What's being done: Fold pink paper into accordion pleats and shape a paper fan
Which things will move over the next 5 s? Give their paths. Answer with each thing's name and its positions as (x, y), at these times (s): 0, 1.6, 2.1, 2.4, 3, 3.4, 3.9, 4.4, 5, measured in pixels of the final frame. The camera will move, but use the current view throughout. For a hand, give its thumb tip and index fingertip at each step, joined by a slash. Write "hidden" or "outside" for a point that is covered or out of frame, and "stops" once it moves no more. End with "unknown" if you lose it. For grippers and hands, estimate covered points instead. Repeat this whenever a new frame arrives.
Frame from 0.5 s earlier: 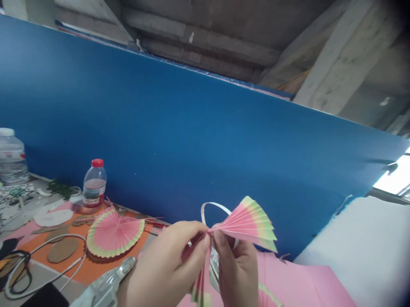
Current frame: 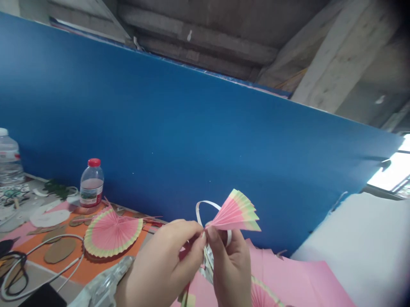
pink and green pleated paper: (227, 218) (204, 255) (199, 260) (190, 251) (213, 249) (202, 241) (193, 231) (189, 225) (174, 215)
thin white tape roll: (213, 223) hidden hidden hidden (243, 220) (230, 238) (222, 230) (217, 230) (205, 231)
left hand: (203, 234)/(204, 253) (184, 221)/(187, 245) (183, 227)/(191, 239) (183, 220)/(191, 225) (193, 242)/(193, 253) (193, 208)/(194, 219) (191, 205)/(202, 202) (183, 197)/(196, 195) (164, 193)/(177, 191)

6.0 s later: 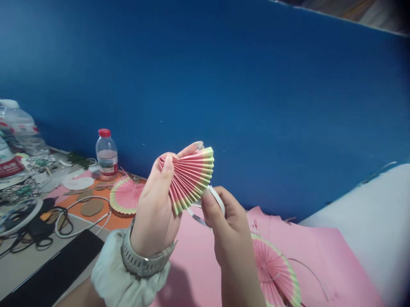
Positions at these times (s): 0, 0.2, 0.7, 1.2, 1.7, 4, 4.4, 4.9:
pink and green pleated paper: (188, 177) (178, 174) (180, 176) (182, 180) (182, 182) (195, 182) stops
thin white tape roll: (207, 206) (200, 206) (239, 201) (230, 198) (230, 198) (229, 188) (223, 194) (219, 195)
left hand: (173, 156)/(184, 158) (163, 154)/(175, 155) (163, 156)/(174, 151) (166, 158)/(176, 151) (164, 159)/(173, 155) unknown
right hand: (207, 189)/(203, 206) (219, 187)/(201, 193) (212, 204)/(216, 179) (204, 200)/(197, 187) (205, 198)/(197, 190) (209, 186)/(208, 193) (201, 193)/(204, 208) (198, 196)/(205, 214)

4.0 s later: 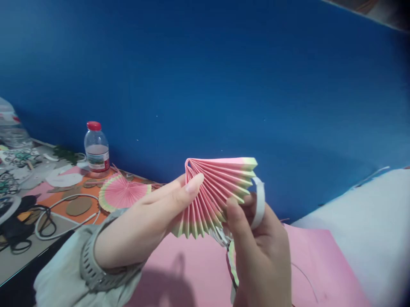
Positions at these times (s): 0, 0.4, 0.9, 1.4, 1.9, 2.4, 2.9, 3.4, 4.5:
pink and green pleated paper: (213, 192) (214, 190) (212, 190) (219, 196) (214, 191) (215, 193) (215, 193) (213, 194) (198, 201)
thin white tape roll: (255, 203) (247, 209) (239, 207) (246, 215) (238, 218) (241, 218) (241, 218) (238, 220) (259, 214)
right hand: (232, 199)/(228, 205) (223, 206)/(223, 222) (217, 208)/(223, 227) (228, 209)/(218, 219) (213, 217)/(208, 214) (218, 215)/(208, 211) (217, 213)/(206, 204) (213, 215)/(203, 212) (221, 212)/(221, 198)

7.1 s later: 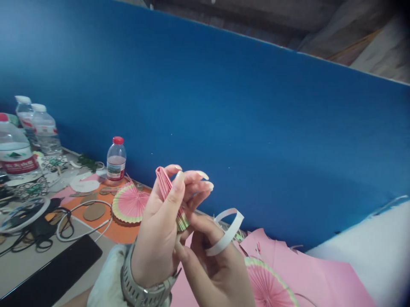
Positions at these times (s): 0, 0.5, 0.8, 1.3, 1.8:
pink and green pleated paper: (171, 198) (170, 193) (169, 200) (179, 214) (176, 216)
thin white tape roll: (224, 232) (227, 248) (222, 243) (243, 244) (253, 264)
left hand: (181, 173)/(179, 170) (189, 172)/(188, 169) (155, 170)/(183, 183) (169, 180)/(187, 199) (157, 178)/(179, 206)
right hand: (182, 246)/(183, 218) (183, 258)/(174, 215) (180, 255)/(174, 222) (180, 245)/(195, 216) (188, 243)/(200, 213)

